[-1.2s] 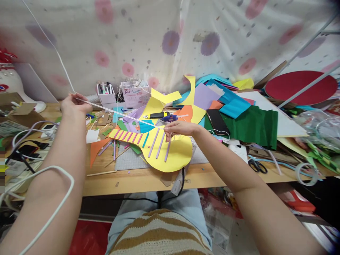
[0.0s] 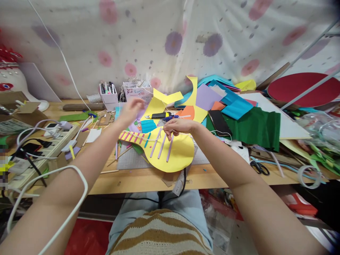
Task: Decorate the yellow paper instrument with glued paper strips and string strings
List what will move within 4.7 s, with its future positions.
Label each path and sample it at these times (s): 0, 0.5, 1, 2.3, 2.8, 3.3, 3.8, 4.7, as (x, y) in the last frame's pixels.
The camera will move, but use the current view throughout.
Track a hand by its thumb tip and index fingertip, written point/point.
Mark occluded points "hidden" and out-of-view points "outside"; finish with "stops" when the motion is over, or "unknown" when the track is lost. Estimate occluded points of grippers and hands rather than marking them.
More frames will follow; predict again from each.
white string strands: (149, 135) (169, 124) (171, 127) (165, 124) (158, 117) (158, 109) (154, 106) (157, 109)
left hand: (137, 107)/(138, 105) (170, 125)/(172, 124) (167, 128)/(166, 131) (165, 125)/(165, 128) (158, 109)/(159, 111) (155, 101)/(157, 104) (152, 105)/(154, 101) (152, 101)/(161, 104)
right hand: (163, 130)/(169, 135) (167, 126)/(174, 134) (175, 130)/(179, 135) (166, 127)/(165, 128) (157, 122)/(159, 126) (160, 107)/(161, 109) (152, 108)/(153, 114) (156, 105)/(162, 116)

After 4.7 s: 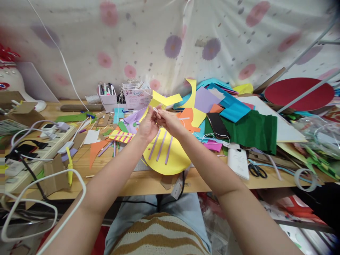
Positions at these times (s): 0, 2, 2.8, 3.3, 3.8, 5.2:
white string strands: (156, 111) (124, 116) (127, 133) (160, 131) (163, 137) (137, 115)
right hand: (156, 107)/(161, 118) (166, 132)/(172, 139) (163, 137)/(170, 142) (160, 132)/(165, 137) (165, 137)/(169, 140) (186, 130)/(187, 130)

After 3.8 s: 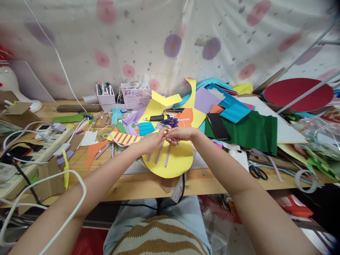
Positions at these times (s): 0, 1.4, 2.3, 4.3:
yellow paper guitar: (161, 153) (161, 153) (166, 158) (175, 170)
white string strands: (163, 138) (136, 116) (111, 128) (126, 140)
left hand: (165, 138)/(168, 132) (136, 115)/(134, 117) (118, 102)/(118, 104) (136, 117)/(134, 117)
right hand: (164, 138)/(169, 142) (186, 131)/(187, 131) (145, 161)/(144, 144) (163, 119)/(166, 115)

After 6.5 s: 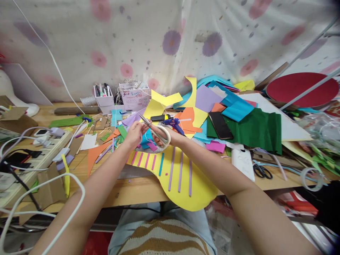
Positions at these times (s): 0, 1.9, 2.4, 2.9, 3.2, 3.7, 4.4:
white string strands: (135, 145) hidden (125, 144) (140, 118) (159, 97) (154, 100) (144, 113)
white-handled scissors: (157, 133) (189, 136) (192, 134) stops
right hand: (149, 124)/(154, 138) (187, 130)/(186, 127) (180, 131)/(183, 129) (203, 102)/(209, 102) (170, 92)/(176, 92) (181, 85)/(186, 85) (157, 108)/(160, 107)

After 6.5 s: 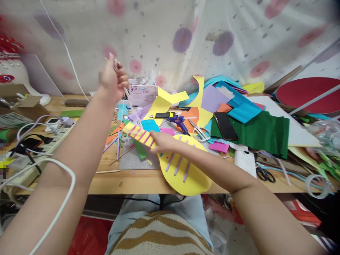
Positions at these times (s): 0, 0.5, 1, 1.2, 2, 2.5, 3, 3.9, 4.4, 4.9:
yellow paper guitar: (177, 159) (174, 149) stops
white string strands: (132, 110) (142, 108) (143, 116) (148, 127) (157, 136) (160, 139) (160, 140) (151, 141) (151, 140) (160, 139)
white-handled scissors: (199, 132) (199, 132) (199, 132) (199, 132) (199, 132) (199, 131) (209, 118) (168, 130) (165, 134) (201, 111)
left hand: (113, 52)/(119, 67) (133, 74)/(134, 82) (92, 83)/(101, 91) (97, 99)/(104, 104) (116, 115)/(119, 121) (136, 116)/(133, 122) (138, 113)/(141, 125) (141, 116)/(143, 125) (143, 118)/(142, 125) (144, 120)/(140, 125)
right hand: (149, 151)/(148, 137) (138, 123)/(137, 110) (177, 122)/(180, 130) (183, 137)/(187, 143) (192, 141)/(196, 145) (198, 131)/(203, 130) (204, 118)/(209, 120) (170, 126)/(162, 138) (165, 127)/(160, 143) (189, 110)/(193, 113)

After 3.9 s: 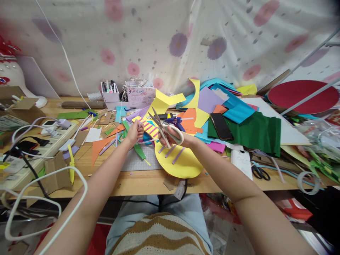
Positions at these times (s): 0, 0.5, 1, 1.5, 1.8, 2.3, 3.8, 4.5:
white string strands: (149, 142) (149, 142) (158, 140) (158, 141) (158, 140) (150, 131) stops
white-handled scissors: (166, 130) (162, 135) (197, 112) (197, 129) stops
left hand: (139, 118)/(141, 126) (141, 120)/(140, 126) (142, 122)/(138, 126) (142, 115)/(140, 122) (142, 114)/(145, 123) (150, 122)/(149, 128) (147, 118)/(146, 124) (149, 118)/(149, 124)
right hand: (167, 127)/(159, 138) (163, 128)/(158, 144) (186, 111)/(189, 114) (195, 131)/(202, 128) (194, 122)/(196, 122) (153, 125)/(152, 124) (149, 123)/(147, 123) (151, 124)/(149, 124)

